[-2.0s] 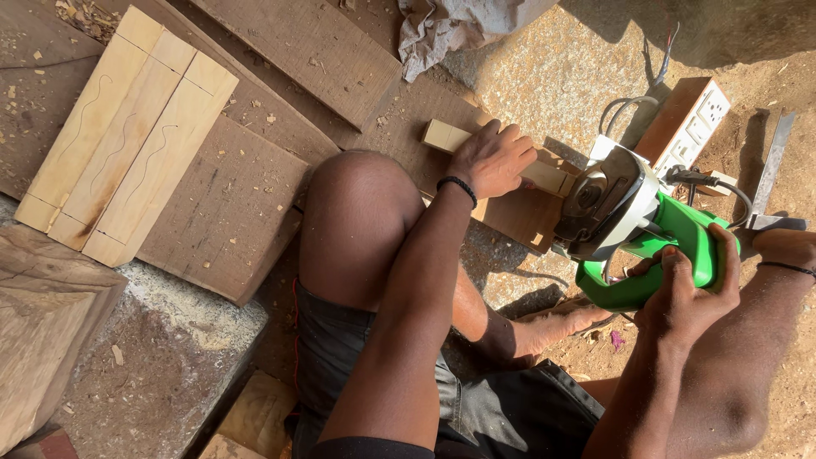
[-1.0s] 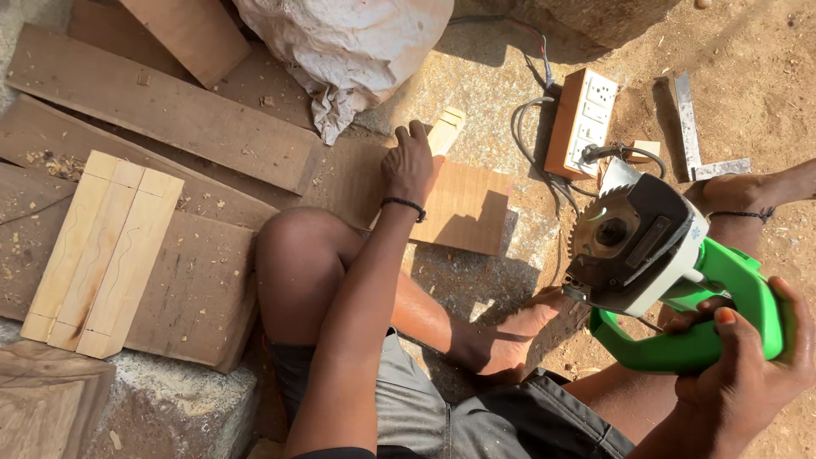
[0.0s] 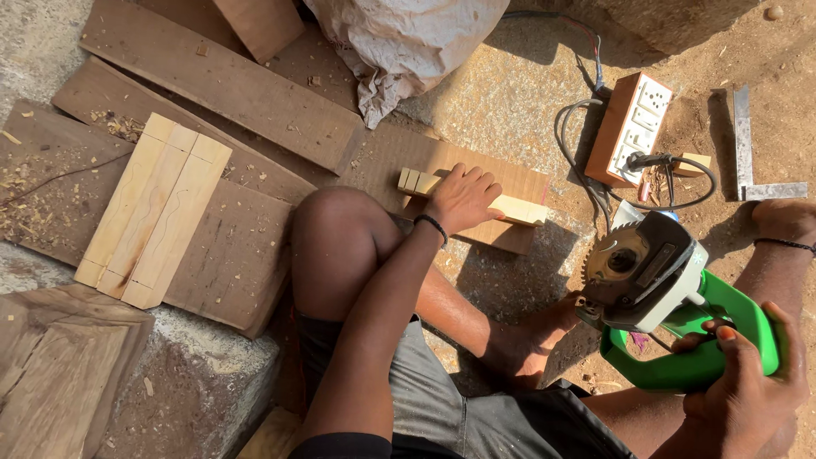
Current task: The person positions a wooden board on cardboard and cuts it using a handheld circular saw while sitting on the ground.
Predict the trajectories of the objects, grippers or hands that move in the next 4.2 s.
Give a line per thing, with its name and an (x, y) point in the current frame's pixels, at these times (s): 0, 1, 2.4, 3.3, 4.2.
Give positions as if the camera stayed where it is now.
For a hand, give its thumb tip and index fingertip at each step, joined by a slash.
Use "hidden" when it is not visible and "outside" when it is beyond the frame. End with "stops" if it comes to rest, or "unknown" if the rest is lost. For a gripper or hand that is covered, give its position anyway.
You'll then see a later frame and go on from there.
green handheld circular saw: (673, 300) (623, 254) (588, 239) (581, 231) (577, 221)
pale wooden strip with notched ends: (472, 199) (476, 184) stops
left hand: (498, 213)/(485, 192) (511, 197)/(495, 178) (508, 182)/(494, 169) (505, 180)/(493, 169) (494, 177)/(492, 169)
right hand: (723, 336)/(757, 309) (662, 279)/(691, 246) (617, 266)/(634, 236) (619, 258)/(633, 229) (617, 241)/(631, 209)

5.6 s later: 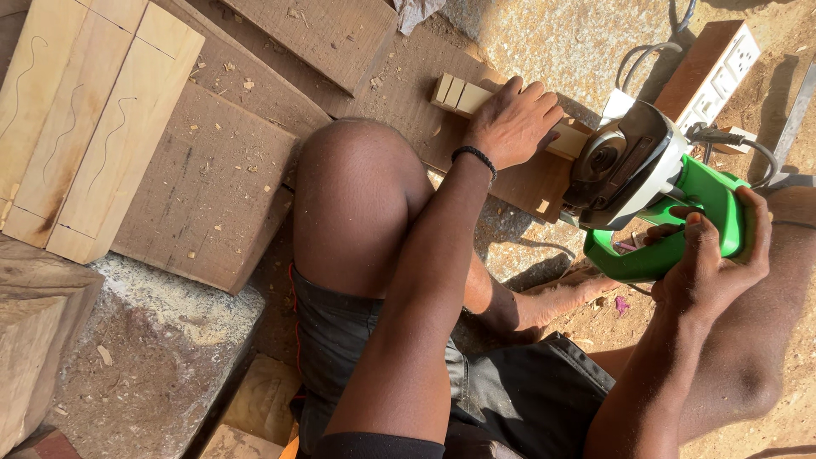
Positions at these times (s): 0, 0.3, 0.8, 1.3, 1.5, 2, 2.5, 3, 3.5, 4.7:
green handheld circular saw: (654, 189) (653, 185) (656, 178) (664, 172) (673, 169) (773, 200) (685, 257) (690, 266) (714, 301) (632, 332)
pale wooden strip with notched ends: (514, 119) (511, 116) (512, 116) (512, 122) (516, 126) (520, 122) (515, 132) (513, 134) (510, 127) (526, 169)
left hand: (537, 125)/(540, 115) (535, 123)/(538, 115) (539, 125)/(537, 119) (544, 129)/(536, 123) (547, 132)/(539, 126) (547, 137)/(542, 128) (548, 140)/(539, 129) (544, 132)/(535, 131) (540, 120)/(524, 121) (534, 183)/(566, 171)
right hand: (698, 220)/(730, 189) (700, 217)/(735, 182) (701, 213)/(731, 176) (706, 199)/(741, 164) (714, 194)/(751, 161) outside (731, 294)/(769, 263) (723, 298)/(759, 271) (746, 336)/(778, 303) (652, 360)/(674, 328)

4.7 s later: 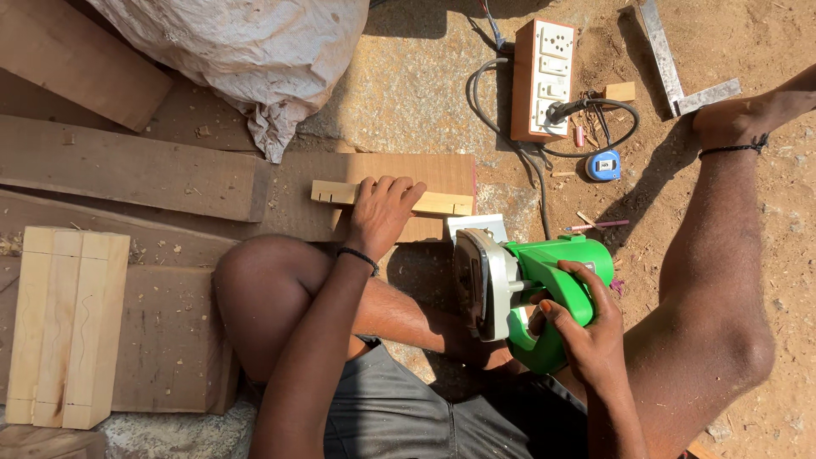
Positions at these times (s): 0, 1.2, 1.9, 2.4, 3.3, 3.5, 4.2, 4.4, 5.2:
green handheld circular saw: (525, 288) (511, 258) (524, 197) (511, 194) (504, 184) (492, 185) (491, 169) (495, 163) (487, 160)
pale wooden strip with notched ends: (391, 198) (387, 162) (389, 163) (385, 162) stops
left hand: (409, 204)/(421, 184) (419, 176)/(413, 147) (425, 170)/(405, 153) (422, 166)/(399, 152) (420, 167)/(398, 152) (419, 165)/(398, 148) (409, 159)/(398, 148) stops
right hand: (549, 305)/(561, 268) (545, 278)/(559, 230) (554, 214)/(574, 176) (537, 212)/(551, 180) (533, 208)/(545, 169) (527, 206)/(538, 165) (527, 182)/(535, 141) (530, 175)/(537, 135) (523, 172)/(530, 134)

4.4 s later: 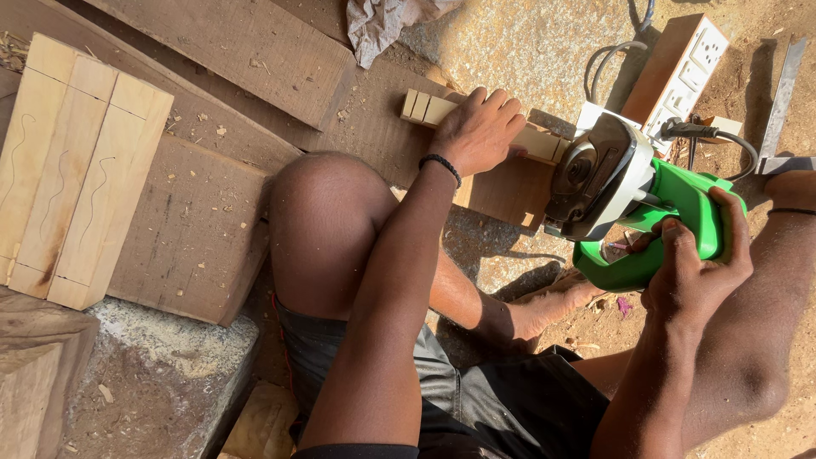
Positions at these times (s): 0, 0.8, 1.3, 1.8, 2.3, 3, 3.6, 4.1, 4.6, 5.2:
green handheld circular saw: (634, 196) (627, 190) (630, 190) (625, 231) (625, 223) (619, 213) (624, 205) (618, 200) (627, 191) (629, 186)
left hand: (508, 135)/(503, 123) (504, 138)/(503, 124) (507, 135)/(504, 124) (523, 152)/(505, 123) (519, 151)/(508, 123) (513, 143)/(506, 124) (506, 133)/(503, 129) (508, 135)/(505, 129) (507, 143)/(503, 133) (510, 154)/(500, 137)
right hand: (672, 228)/(705, 190) (667, 222)/(698, 186) (668, 221)/(704, 183) (672, 256)/(699, 221) (662, 252)/(694, 218) (657, 244)/(692, 211) (661, 238)/(693, 203) (661, 235)/(695, 195) (670, 226)/(701, 187) (673, 210)/(710, 172)

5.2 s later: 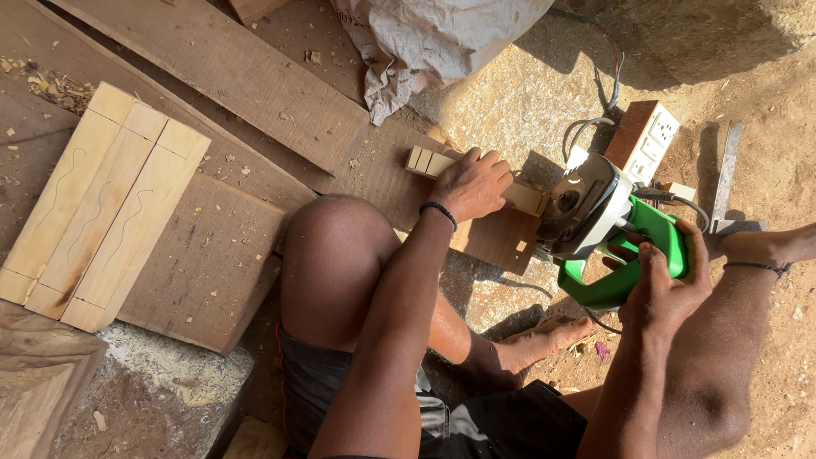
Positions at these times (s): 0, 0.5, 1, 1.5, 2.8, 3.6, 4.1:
green handheld circular saw: (612, 226) (660, 290) (618, 370) (552, 362) (586, 350) (576, 346) (575, 346)
pale wooden strip with notched ends: (477, 181) (480, 176) (470, 176) (423, 188) (448, 183) (223, 68) (202, 61)
left hand: (504, 198)/(494, 183) (506, 195)/(499, 176) (500, 203)/(499, 175) (460, 221)/(474, 194) (485, 211)/(489, 186) (259, 84)/(264, 44) (525, 458)/(512, 438)
right hand: (651, 247)/(679, 214) (716, 332)/(745, 296) (670, 400)/(689, 360) (582, 385)/(594, 350) (624, 378)/(637, 340) (623, 368)/(632, 329) (629, 369)/(640, 331)

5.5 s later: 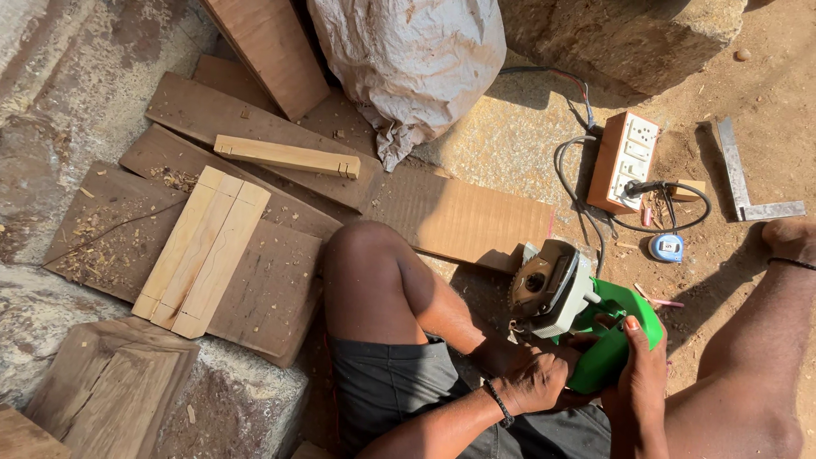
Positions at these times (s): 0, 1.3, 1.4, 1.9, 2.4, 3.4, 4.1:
green handheld circular saw: (580, 310) (682, 339) (675, 348) (695, 381) (673, 389) (682, 374) (595, 281)
pale wooden strip with pencil marks: (222, 261) (222, 261) (205, 276) (200, 269) (202, 289) (473, 222) (467, 233)
left hand: (564, 377)/(560, 374) (238, 240)/(160, 230) (244, 250)/(171, 232) (231, 274)/(196, 256) (242, 272)/(199, 257) (500, 243)/(500, 214) (495, 223)/(485, 219)
right hand: (627, 320)/(627, 297) (710, 363)/(720, 356) (715, 367)/(725, 360) (737, 402)/(743, 395) (728, 411)/(733, 403) (724, 419)/(729, 404) (606, 318)/(626, 310)

